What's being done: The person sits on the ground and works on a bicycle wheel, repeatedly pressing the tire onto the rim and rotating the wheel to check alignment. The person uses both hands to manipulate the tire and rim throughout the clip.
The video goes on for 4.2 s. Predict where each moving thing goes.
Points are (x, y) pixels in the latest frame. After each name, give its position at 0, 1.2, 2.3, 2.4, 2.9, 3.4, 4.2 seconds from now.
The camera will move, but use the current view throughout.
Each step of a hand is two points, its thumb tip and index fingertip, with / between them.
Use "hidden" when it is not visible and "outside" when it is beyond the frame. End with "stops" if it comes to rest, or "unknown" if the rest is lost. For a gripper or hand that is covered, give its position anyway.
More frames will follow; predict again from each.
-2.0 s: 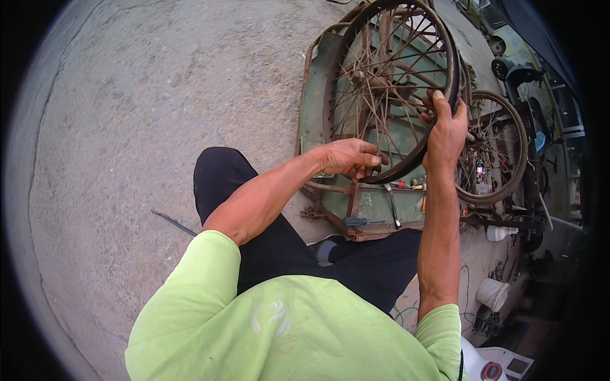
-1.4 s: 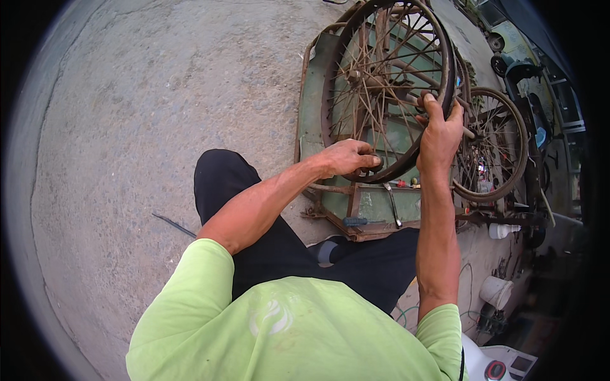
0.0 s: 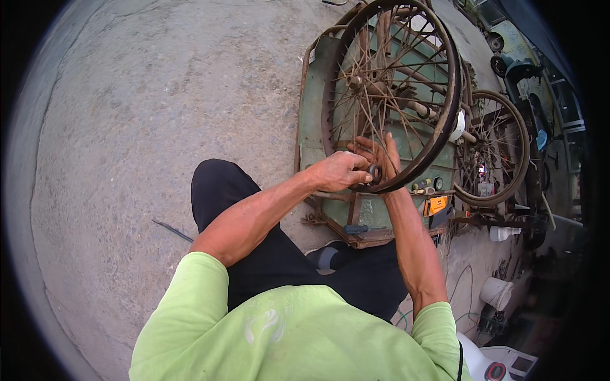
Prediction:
left hand: (367, 178)/(366, 174) (377, 175)/(372, 163) (378, 176)/(370, 169) (378, 177)/(369, 168) (375, 178)/(364, 169) (370, 174)/(359, 167) (367, 178)/(354, 173)
right hand: (389, 132)/(358, 140) (392, 143)/(367, 144) (386, 155)/(373, 155) (385, 155)/(372, 155) (380, 160)/(364, 158) (375, 160)/(361, 159) (380, 141)/(360, 144)

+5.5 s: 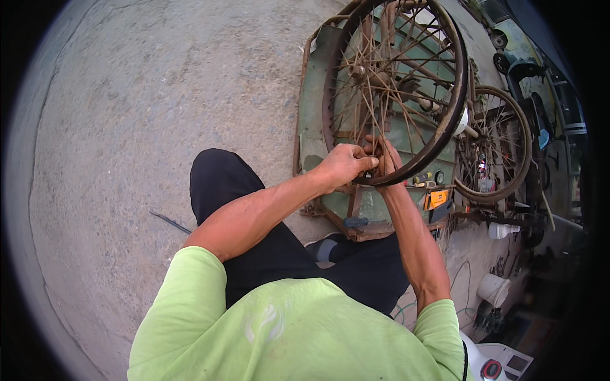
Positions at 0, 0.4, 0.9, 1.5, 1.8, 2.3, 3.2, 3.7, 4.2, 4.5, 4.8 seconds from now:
left hand: (375, 156)/(367, 162) (363, 156)/(352, 162) (366, 161)/(359, 169) (369, 161)/(361, 168) (370, 161)/(363, 167) (368, 161)/(363, 165) (374, 161)/(366, 166) (369, 158)/(365, 164) (371, 159)/(362, 168) (370, 160)/(362, 168) (371, 162)/(363, 162)

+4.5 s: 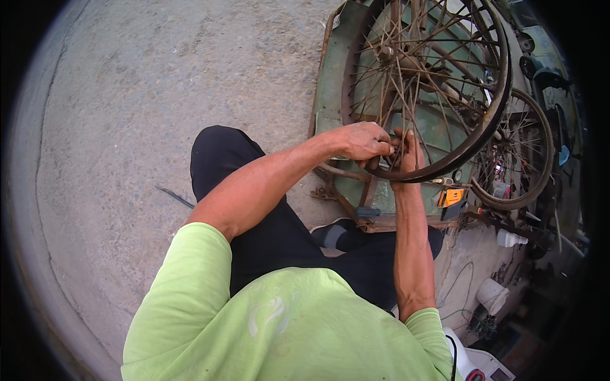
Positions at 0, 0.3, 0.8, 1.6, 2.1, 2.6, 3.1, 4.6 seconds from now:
left hand: (391, 150)/(382, 157) (392, 152)/(382, 151) (392, 160)/(389, 155) (393, 161)/(389, 154) (400, 157)/(392, 151) (398, 162)/(383, 154) (396, 159)/(381, 145) (388, 160)/(390, 153)
right hand: (411, 132)/(397, 131) (406, 134)/(393, 132) (406, 127)/(386, 131) (402, 117)/(380, 117) (423, 127)/(403, 122) (415, 136)/(400, 131) (409, 133)/(396, 131) (405, 123)/(377, 125)

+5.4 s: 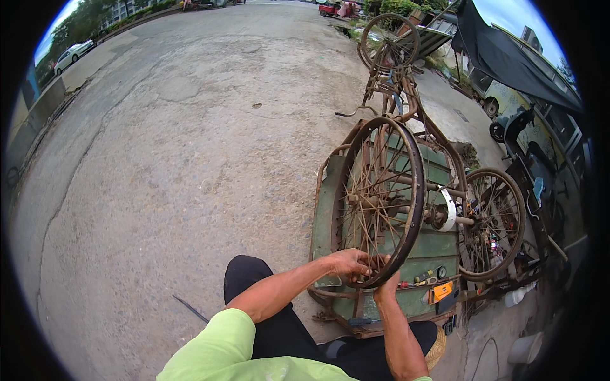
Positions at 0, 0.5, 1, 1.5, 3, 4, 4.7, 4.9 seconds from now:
small round metal spoke wrench: (367, 271) (363, 275) (356, 274) (359, 271) (354, 276) (364, 273) stops
left hand: (371, 274)/(378, 265) (367, 275)/(372, 263) (362, 276)/(362, 268) (362, 276)/(358, 267) (354, 272)/(352, 275) (365, 266)/(366, 260) (376, 264)/(368, 267) (371, 266)/(364, 269)
right hand: (388, 258)/(377, 257) (381, 262)/(372, 259) (376, 245)/(359, 250) (380, 240)/(357, 250) (381, 248)/(367, 254) (407, 246)/(395, 242) (410, 248)/(397, 240) (403, 250)/(391, 243)

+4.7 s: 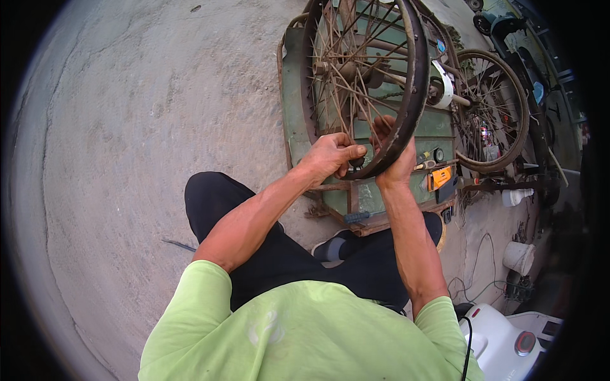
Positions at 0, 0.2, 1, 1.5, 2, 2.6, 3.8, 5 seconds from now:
small round metal spoke wrench: (356, 159) (352, 160) (350, 157) (351, 157) (343, 146) (339, 155) (345, 160) (346, 165)
left hand: (366, 148)/(356, 152) (360, 150)/(351, 154) (354, 154)/(339, 145) (352, 162)/(338, 157) (345, 145)/(334, 139) (333, 155)/(337, 145) (338, 158)/(340, 147) (349, 160)/(346, 152)
right hand: (407, 125)/(388, 115) (398, 128)/(380, 120) (381, 143)/(370, 136) (378, 136)/(364, 136) (367, 136)/(354, 143) (377, 145)/(364, 149) (379, 147)/(367, 147) (353, 153)/(354, 162)

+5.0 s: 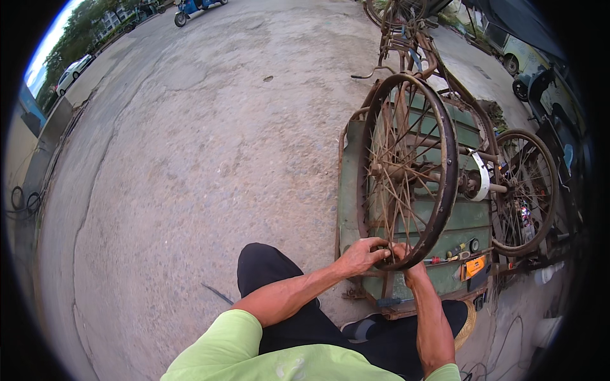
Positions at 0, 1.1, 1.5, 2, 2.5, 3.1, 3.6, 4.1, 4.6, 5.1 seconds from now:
left hand: (389, 252)/(387, 245) (400, 250)/(391, 252) (400, 252)/(393, 253) (388, 254)/(377, 253) (392, 252)/(386, 249) (396, 253)/(389, 248) (396, 250)/(390, 243) (402, 253)/(395, 251) (398, 252)/(393, 254) (394, 251)/(392, 251)
right hand: (394, 245)/(393, 253) (401, 246)/(397, 252) (399, 245)/(395, 250) (399, 239)/(398, 242) (401, 216)/(385, 225) (404, 214)/(387, 227) (407, 219)/(396, 224) (402, 228)/(392, 235) (396, 222)/(382, 235) (394, 222)/(383, 233)

